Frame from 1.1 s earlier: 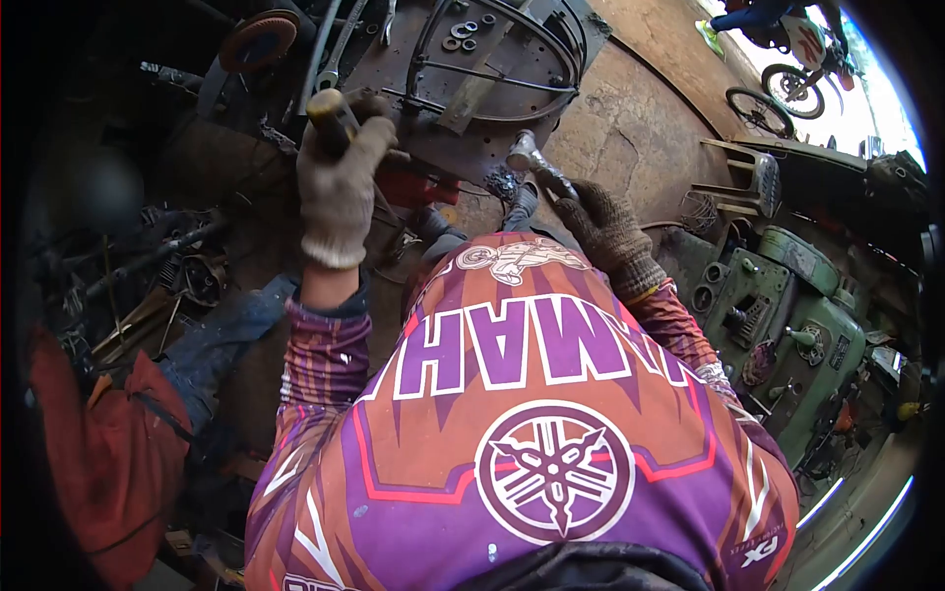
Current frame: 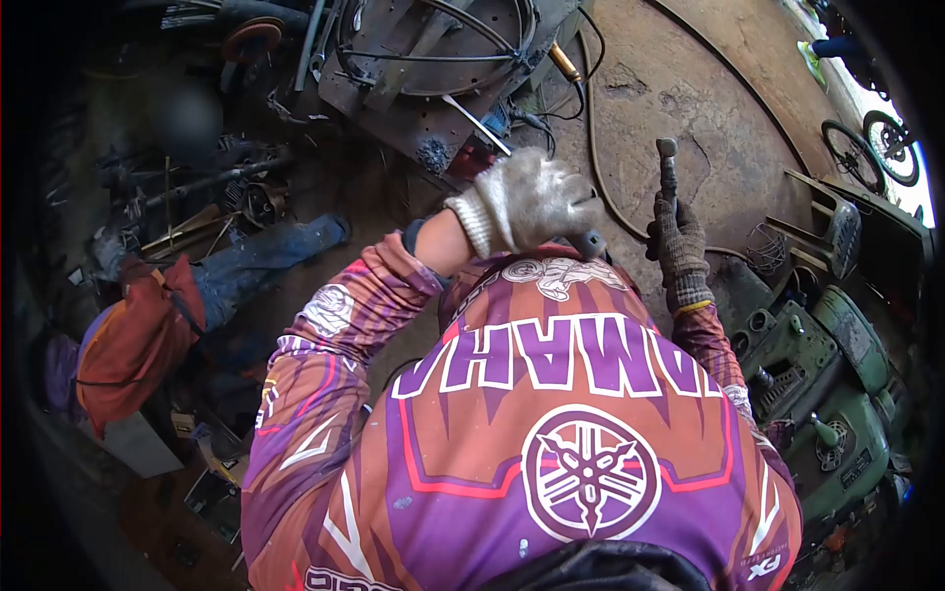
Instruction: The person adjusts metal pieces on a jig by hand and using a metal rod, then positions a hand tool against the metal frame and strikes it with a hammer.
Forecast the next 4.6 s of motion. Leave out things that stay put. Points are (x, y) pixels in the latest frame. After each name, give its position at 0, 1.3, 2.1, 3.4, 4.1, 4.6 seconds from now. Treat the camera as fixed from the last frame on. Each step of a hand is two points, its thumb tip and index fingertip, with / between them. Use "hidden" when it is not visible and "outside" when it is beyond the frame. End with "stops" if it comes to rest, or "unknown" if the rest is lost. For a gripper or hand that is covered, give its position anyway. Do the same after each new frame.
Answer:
long screwdriver with yellow and black handle: (520, 167) (477, 132) (466, 135) (438, 193) (345, 196) (344, 168)
metal hammer: (667, 180) (636, 195) (629, 185) (614, 181) (619, 166) (607, 188)
left hand: (581, 242)/(585, 212) (501, 174)/(517, 165) (515, 200)/(517, 184) (446, 253)/(464, 230) (349, 240)/(329, 201) (347, 207)/(332, 170)
right hand: (658, 199)/(657, 204) (624, 212)/(624, 220) (618, 204)/(618, 213) (611, 203)/(619, 211) (615, 188)/(626, 194) (600, 210)/(612, 216)

